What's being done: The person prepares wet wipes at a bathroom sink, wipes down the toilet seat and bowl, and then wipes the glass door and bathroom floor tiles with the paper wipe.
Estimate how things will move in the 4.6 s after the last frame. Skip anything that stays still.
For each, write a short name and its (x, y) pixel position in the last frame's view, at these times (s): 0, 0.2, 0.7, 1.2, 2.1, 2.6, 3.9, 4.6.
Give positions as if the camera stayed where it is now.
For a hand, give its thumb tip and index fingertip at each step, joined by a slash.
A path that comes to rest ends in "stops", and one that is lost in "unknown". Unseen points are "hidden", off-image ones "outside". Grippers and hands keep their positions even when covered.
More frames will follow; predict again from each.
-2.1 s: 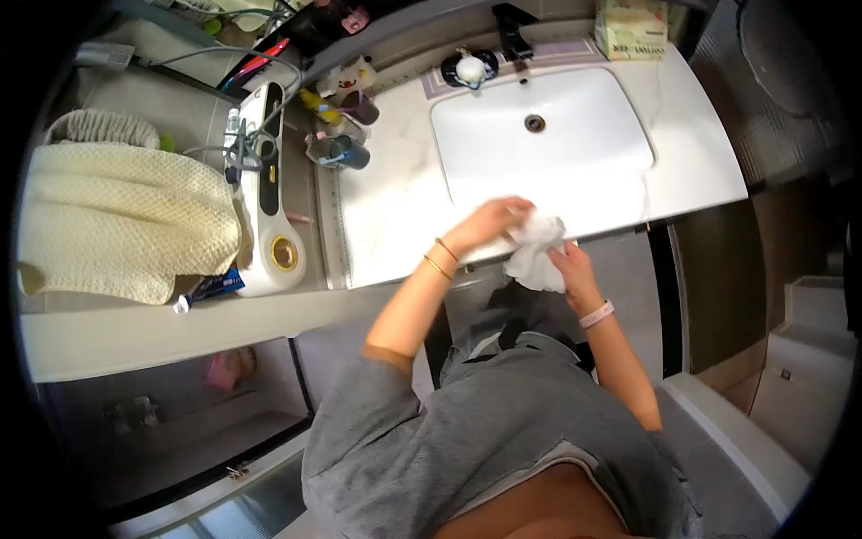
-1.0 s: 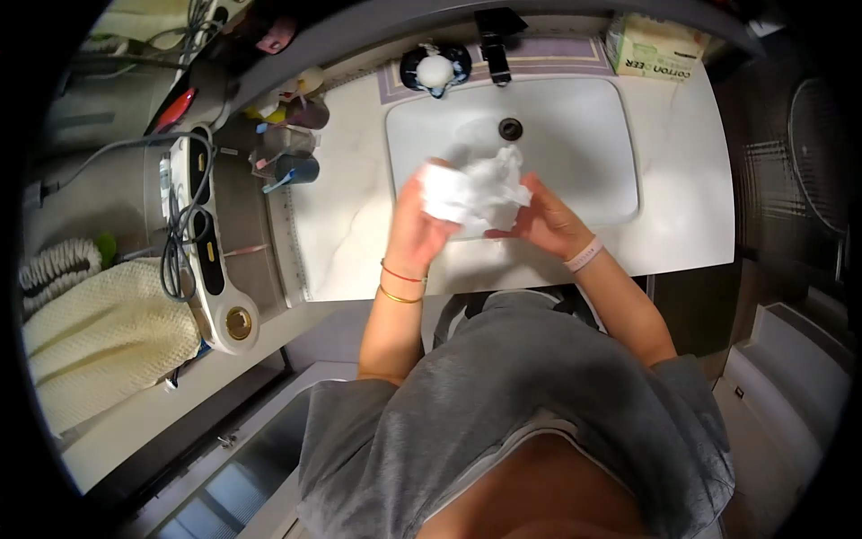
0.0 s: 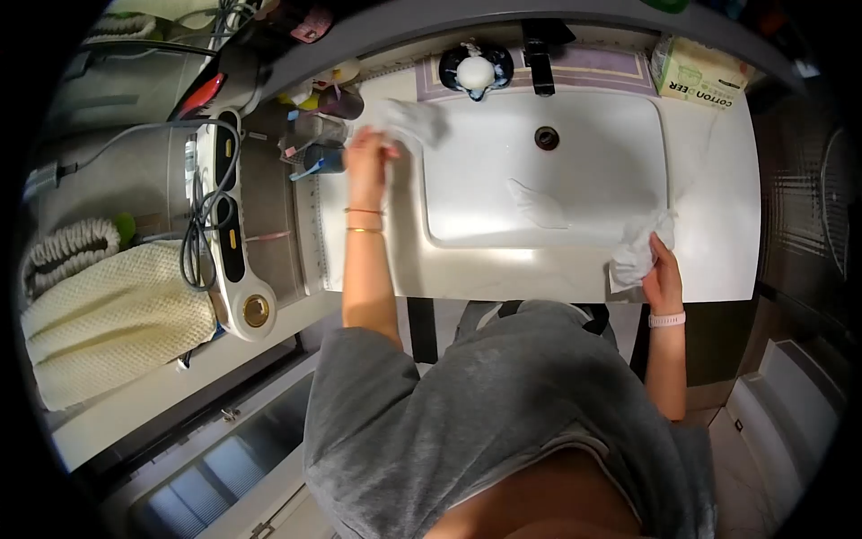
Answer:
bunch of white wipes: (637, 252) (625, 216) (593, 197) (612, 226) (561, 171) (565, 202) (544, 113) (563, 140)
single white wipe: (407, 123) (284, 106) hidden hidden hidden hidden hidden hidden
single white wipe: (537, 205) (537, 205) hidden hidden hidden (313, 99) hidden hidden
left hand: (379, 130)/(377, 126) (295, 100)/(293, 101) (566, 220)/(571, 204) (498, 151)/(484, 140) (549, 209)/(545, 182) (305, 105)/(308, 104) (547, 116)/(548, 110) (582, 80)/(587, 35)
right hand: (658, 231)/(647, 222) (631, 199)/(625, 191) (605, 201)/(594, 195) (624, 220)/(622, 214) (603, 172)/(568, 159) (578, 177)/(573, 173) (557, 97)/(545, 100) (576, 117)/(566, 117)

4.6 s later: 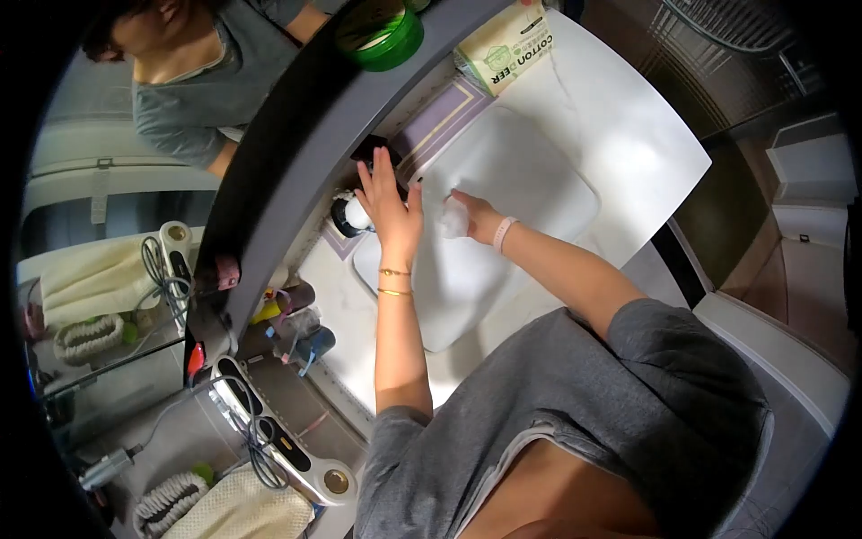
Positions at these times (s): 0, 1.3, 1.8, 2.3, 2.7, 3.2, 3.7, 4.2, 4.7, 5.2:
bunch of white wipes: (454, 217) (477, 238) (480, 278) hidden hidden hidden hidden (486, 273) (480, 302) (503, 430)
left hand: (412, 181)/(384, 148) (486, 245)/(471, 241) (495, 282)/(493, 286) (482, 245)/(475, 248) (481, 244)/(477, 239) (474, 227)/(461, 229) (452, 289)/(445, 274) (483, 270)/(487, 267) (474, 316)/(471, 306) (489, 447)/(495, 443)
right hand: (447, 193)/(443, 197) (471, 216)/(464, 215) (484, 271)/(470, 269) (484, 244)/(487, 243) (487, 269)/(490, 266) (458, 243)/(483, 251) (495, 226)/(497, 230) (499, 278)/(489, 270) (484, 300)/(476, 284) (498, 430)/(486, 421)

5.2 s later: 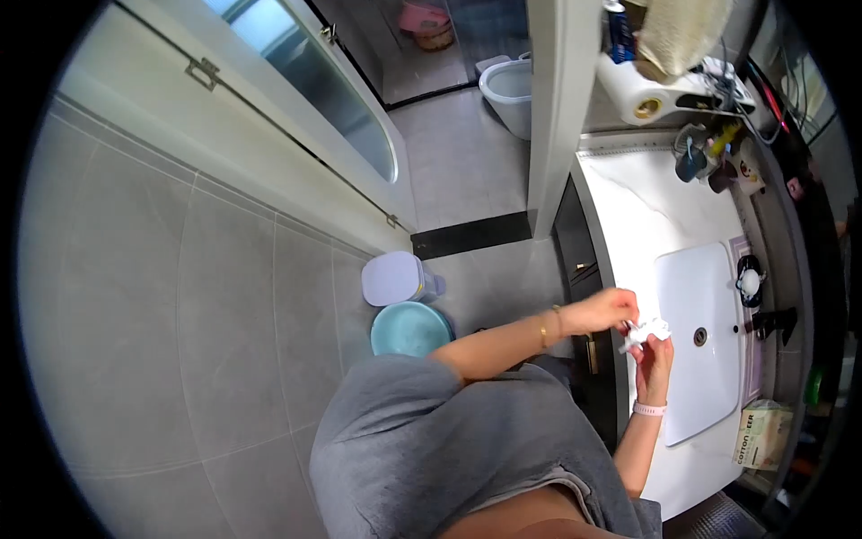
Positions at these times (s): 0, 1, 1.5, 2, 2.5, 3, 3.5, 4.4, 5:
bunch of white wipes: (648, 333) (446, 282) (473, 261) (482, 269) (474, 275) (508, 259) (561, 263) (531, 236) (438, 154)
left hand: (636, 310)/(634, 317) (436, 270)/(448, 269) (440, 254)/(447, 255) (473, 275)/(473, 258) (457, 257)/(461, 249) (466, 252)/(468, 240) (458, 259)/(462, 244) (466, 249)/(477, 249) (415, 152)/(430, 152)
right hand: (649, 328)/(651, 316) (451, 269)/(450, 267) (497, 248)/(490, 252) (488, 262)/(491, 256) (487, 262)/(481, 258) (549, 232)/(530, 236) (593, 228)/(557, 227) (568, 211)/(554, 210) (456, 123)/(443, 128)

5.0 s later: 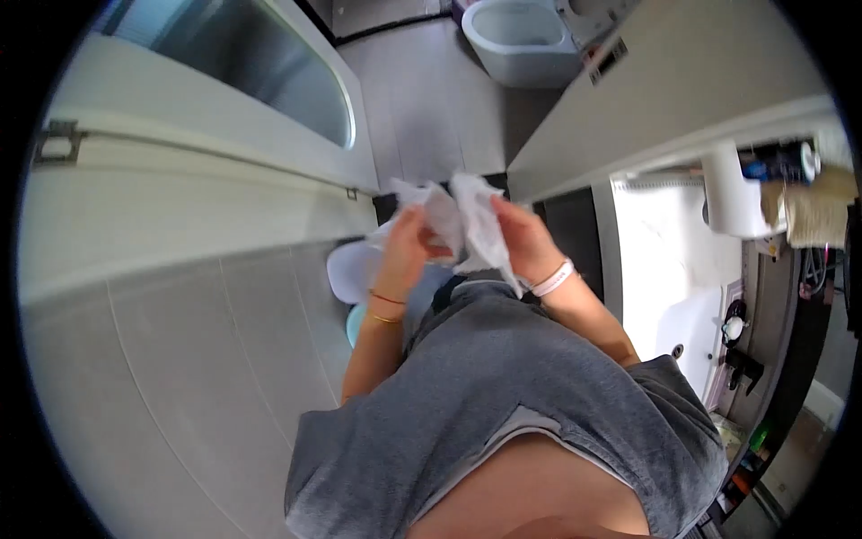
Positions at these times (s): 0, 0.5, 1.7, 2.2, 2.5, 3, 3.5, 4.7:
bunch of white wipes: (458, 225) (406, 77) outside outside outside outside (575, 8) (584, 11)
white toilet lid: outside outside outside outside outside outside stops
left hand: (414, 205)/(435, 200) (395, 66)/(407, 65) outside outside outside outside outside outside
right hand: (498, 192)/(470, 190) (418, 59)/(410, 65) outside outside outside outside (573, 8)/(573, 13) (576, 4)/(574, 11)

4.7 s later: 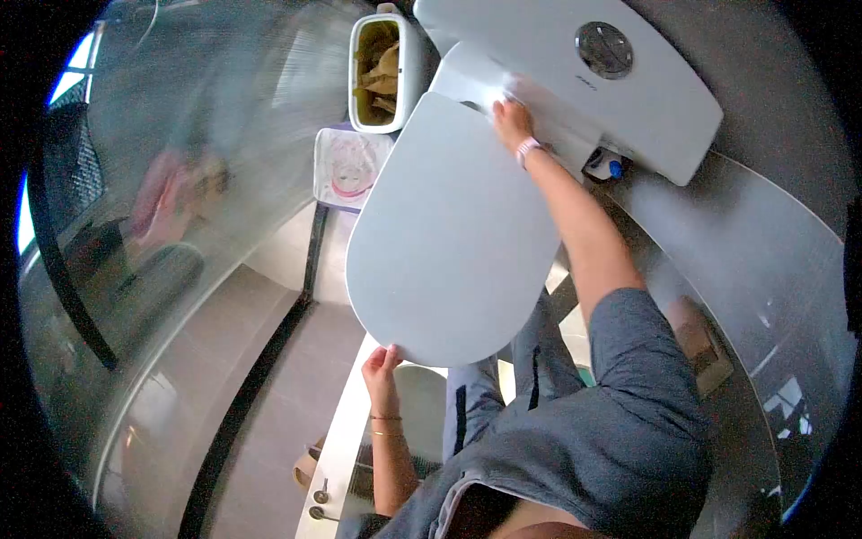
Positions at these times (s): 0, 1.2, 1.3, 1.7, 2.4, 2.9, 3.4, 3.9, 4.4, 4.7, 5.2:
bunch of white wipes: (509, 92) outside (551, 2) (669, 99) (590, 251) (738, 198) (787, 228) (365, 287) (507, 171) (529, 263) (738, 295)
white toilet lid: (455, 232) (455, 227) (459, 228) (460, 224) (513, 188) (583, 97) (576, 81) stops
white toilet seat: hidden hidden hidden hidden hidden (574, 114) (524, 108) (469, 227) (462, 236) (473, 238) (529, 128)
left hand: (390, 342)/(394, 350) (401, 333)/(408, 339) (402, 335)/(409, 341) (403, 331)/(410, 338) (450, 315)/(505, 297) (575, 125)/(613, 117) (499, 132)/(593, 130) (411, 338)/(428, 317) (412, 338)/(432, 315) (414, 340)/(442, 313) (555, 185)/(616, 152)
right hand: (491, 99)/(496, 108) (483, 15)/outside (539, 15)/outside (661, 109)/(684, 86) (615, 270)/(591, 246) (719, 233)/(747, 228) (788, 270)/(787, 240) (390, 292)/(361, 264) (513, 187)/(503, 167) (542, 269)/(527, 251) (779, 319)/(765, 271)

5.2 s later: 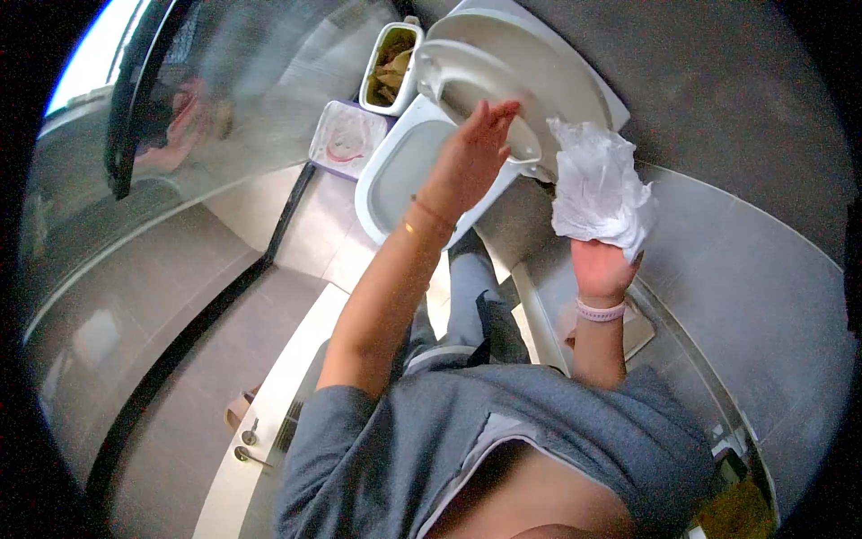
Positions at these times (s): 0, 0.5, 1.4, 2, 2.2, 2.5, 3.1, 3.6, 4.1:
bunch of white wipes: (599, 189) (587, 203) (421, 267) (407, 103) (362, 171) (409, 248) (492, 176) (314, 245) (302, 283)
white toilet seat: (482, 108) (514, 96) stops
left hand: (476, 102)/(516, 103) (448, 228)/(449, 224) (380, 386)/(386, 387) (385, 407)/(390, 412) (385, 406)/(390, 411) (384, 411)/(388, 416) (389, 419)/(392, 424) (392, 420)/(397, 425) (382, 402)/(385, 403)
right hand: (642, 212)/(617, 172) (633, 225)/(601, 180) (423, 242)/(410, 239) (394, 114)/(400, 98) (368, 190)/(358, 177) (426, 252)/(410, 249) (485, 193)/(489, 177) (327, 240)/(321, 235) (325, 262)/(306, 264)

